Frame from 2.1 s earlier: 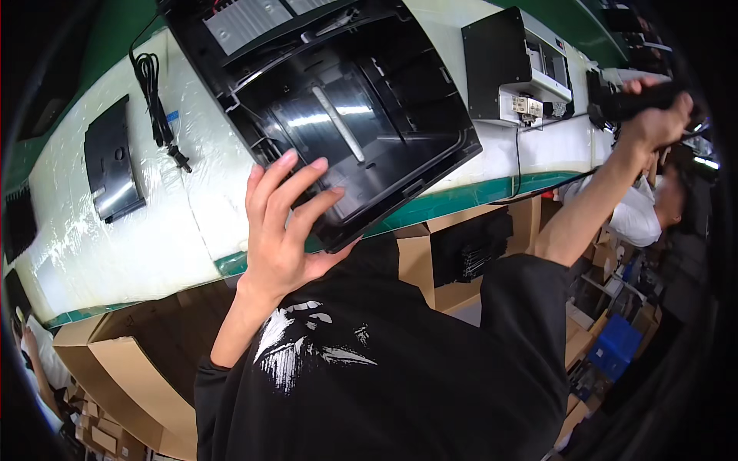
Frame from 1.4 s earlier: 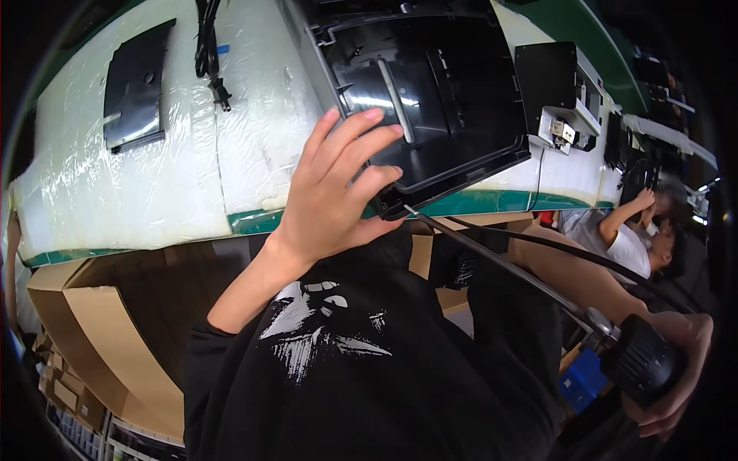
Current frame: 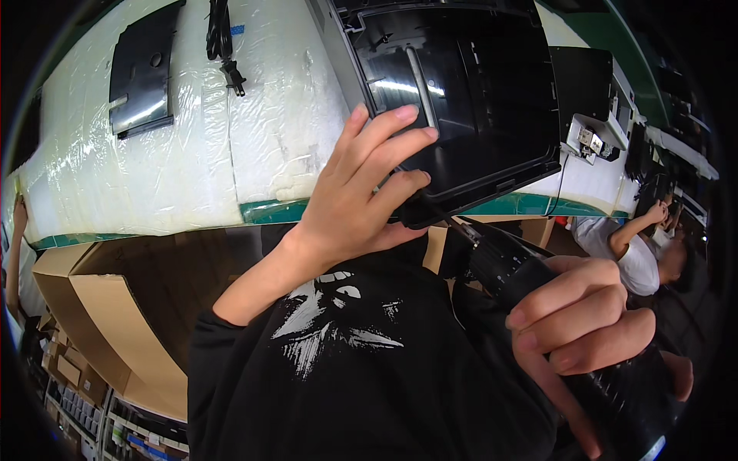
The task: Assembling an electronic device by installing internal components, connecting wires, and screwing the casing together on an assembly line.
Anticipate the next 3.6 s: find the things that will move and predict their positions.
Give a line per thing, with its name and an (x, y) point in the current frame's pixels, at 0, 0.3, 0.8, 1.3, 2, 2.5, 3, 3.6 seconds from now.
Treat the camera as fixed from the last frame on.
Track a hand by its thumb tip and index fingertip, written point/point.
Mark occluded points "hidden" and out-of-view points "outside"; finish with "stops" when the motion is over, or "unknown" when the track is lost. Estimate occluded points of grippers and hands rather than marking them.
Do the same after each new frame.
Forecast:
black plastic device housing: (444, 81) (443, 76) (451, 67) (434, 65) (411, 39) (408, 28) hidden hidden
black electric screwdriver: (559, 323) (509, 339) (505, 373) (640, 353) (571, 170) (587, 170) stops
bundled black power cord: (220, 32) (220, 32) (220, 32) (220, 32) (222, 5) outside hidden hidden
left hand: (417, 216)/(413, 183) (437, 213)/(416, 187) (436, 207)/(413, 185) (395, 224)/(381, 200) (263, 62)/(235, 23) (289, 33)/(274, 18) unknown
right hand: (525, 387)/(548, 363) (488, 373)/(506, 370) (447, 357)/(483, 351) unknown

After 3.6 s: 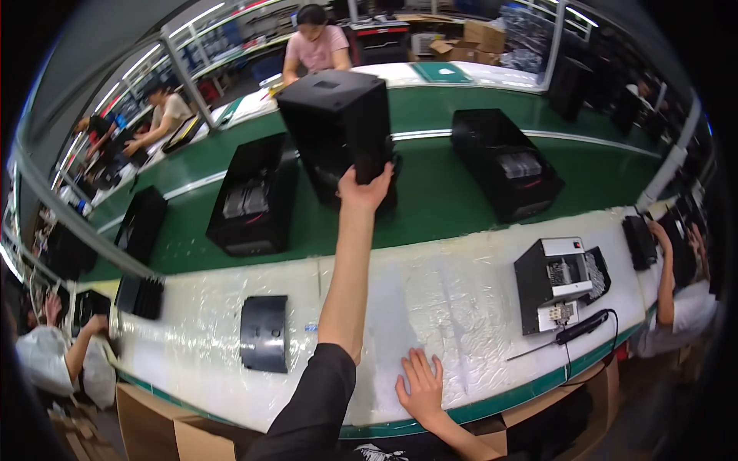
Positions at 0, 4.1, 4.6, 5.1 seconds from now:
black plastic device housing: (338, 133) (424, 136) stops
left hand: (356, 162)/(375, 152) (365, 291)/(372, 278) stops

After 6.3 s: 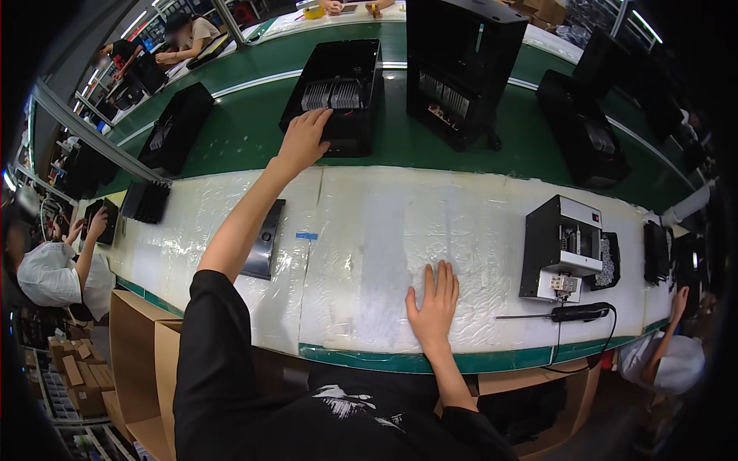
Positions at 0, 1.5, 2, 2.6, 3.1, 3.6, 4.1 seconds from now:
black plastic device housing: (334, 98) (368, 146) (374, 236) (370, 240) (371, 240) (364, 248) (363, 249)
bundled black power cord: hidden hidden (385, 205) (382, 189) (448, 225) (490, 348) (443, 336)
left hand: (326, 137)/(330, 111) (364, 194)/(372, 178) (383, 322)/(366, 321) (370, 306)/(363, 312) (373, 311)/(367, 309) (412, 316)/(421, 290) (408, 317)/(412, 305)
right hand: (415, 290)/(432, 267) (420, 292)/(434, 270) (449, 281)/(452, 264) (376, 192)/(385, 178) (448, 207)/(465, 152) (500, 353)/(500, 337) (425, 337)/(439, 326)

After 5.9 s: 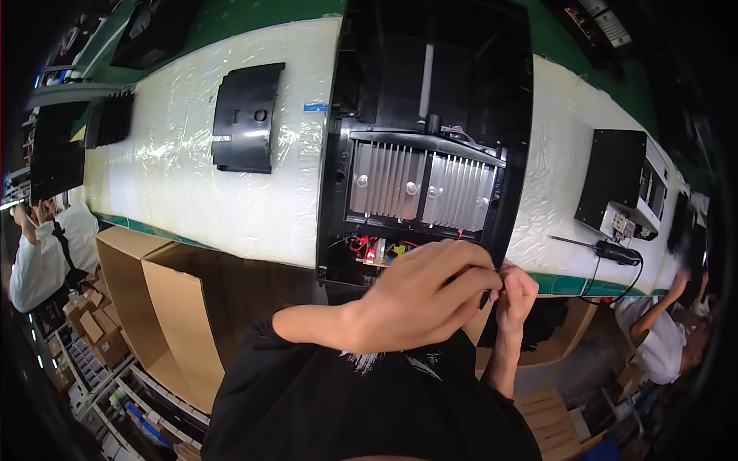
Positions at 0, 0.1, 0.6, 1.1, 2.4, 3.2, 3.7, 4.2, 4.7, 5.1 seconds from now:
black plastic device housing: (424, 150) (427, 151) (426, 140) (450, 116) (431, 150) (428, 148) (428, 145) (430, 144) (428, 131) (433, 133)
curved black plastic panel: (247, 119) (247, 119) (252, 118) (322, 146) (435, 83) (420, 82) (419, 79) (427, 85) (412, 113) (415, 111)
left hand: (470, 290)/(483, 280) (353, 202)/(342, 170) (279, 116)/(231, 98) (372, 252)/(299, 75) (351, 122)/(337, 74) (349, 123)/(336, 76) stops
right hand: (501, 272)/(498, 288) (510, 254)/(497, 271) (507, 242)/(497, 258) (411, 255)/(411, 199) (522, 117)/(527, 91) (507, 113)/(509, 83) (515, 114)/(516, 87) (514, 115)/(518, 88) (478, 125)/(481, 108) (476, 122)/(468, 106)

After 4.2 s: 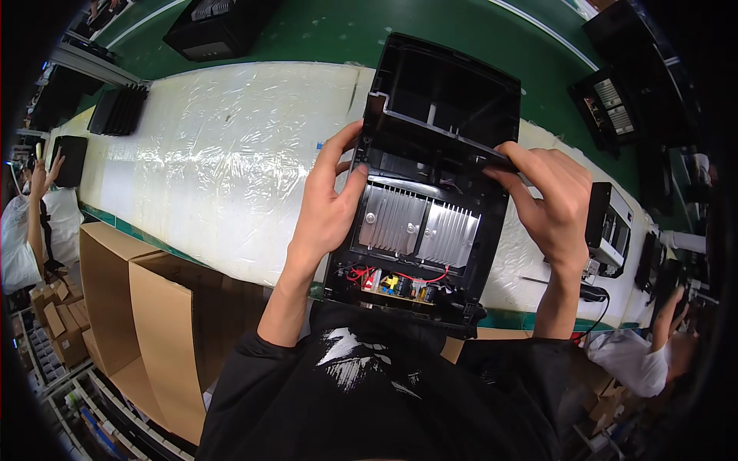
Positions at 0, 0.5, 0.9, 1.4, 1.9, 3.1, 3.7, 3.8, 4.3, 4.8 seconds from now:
black plastic device housing: (427, 190) (426, 179) (430, 181) (434, 181) (433, 177) (425, 181) (435, 187) (437, 191) (438, 211) (436, 216)
black electric screwdriver: (593, 293) (593, 293) (593, 293) (593, 293) (577, 296) (634, 359) (670, 256) (672, 252) (631, 434) (574, 400)
curved black plastic panel: (432, 141) (414, 162) (415, 161) (436, 161) (444, 161) stops
left hand: (362, 167)/(359, 125) (362, 168)/(359, 126) (360, 169)/(358, 124) (355, 165)/(368, 133) (354, 165)/(365, 132) (338, 196)/(324, 139) (352, 225)/(340, 150) (356, 225)/(345, 150) (364, 224)/(355, 148) (365, 227)/(356, 150)
right hand: (500, 170)/(506, 149) (468, 176)/(473, 162) (466, 174)/(461, 160) (494, 201)/(499, 179) (589, 283)/(586, 302) (632, 413)/(645, 351) (703, 251)/(706, 246) (699, 237)/(702, 236) unknown

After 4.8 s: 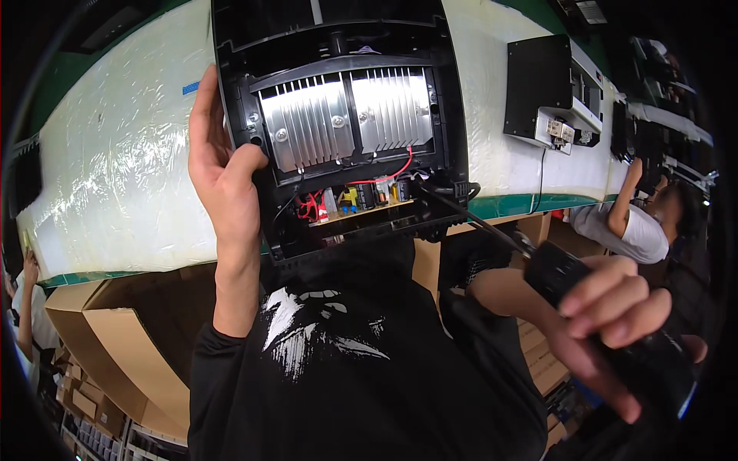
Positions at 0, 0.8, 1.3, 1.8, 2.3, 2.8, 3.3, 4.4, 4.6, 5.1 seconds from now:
black plastic device housing: (343, 104) (341, 115) (343, 120) (344, 120) (347, 115) (339, 105) (340, 99) (379, 96) stops
black electric screwdriver: (600, 317) (561, 298) (562, 288) (566, 285) (576, 285) (655, 292) (651, 249) (679, 337) (651, 357) (462, 355)
left hand: (255, 152)/(216, 69) (256, 153)/(219, 72) (255, 155)/(215, 73) (258, 153)/(221, 70) (257, 147)/(219, 68) (251, 152)/(214, 72) (249, 155)/(211, 74) (301, 127)/(260, 47) (304, 123)/(265, 48) (322, 116)/(277, 41)
right hand: (606, 440)/(686, 359) (587, 416)/(688, 316) (582, 411)/(689, 298) (585, 402)/(680, 305) (589, 400)/(684, 299) (651, 376)/(687, 333) (658, 301)/(658, 230) unknown

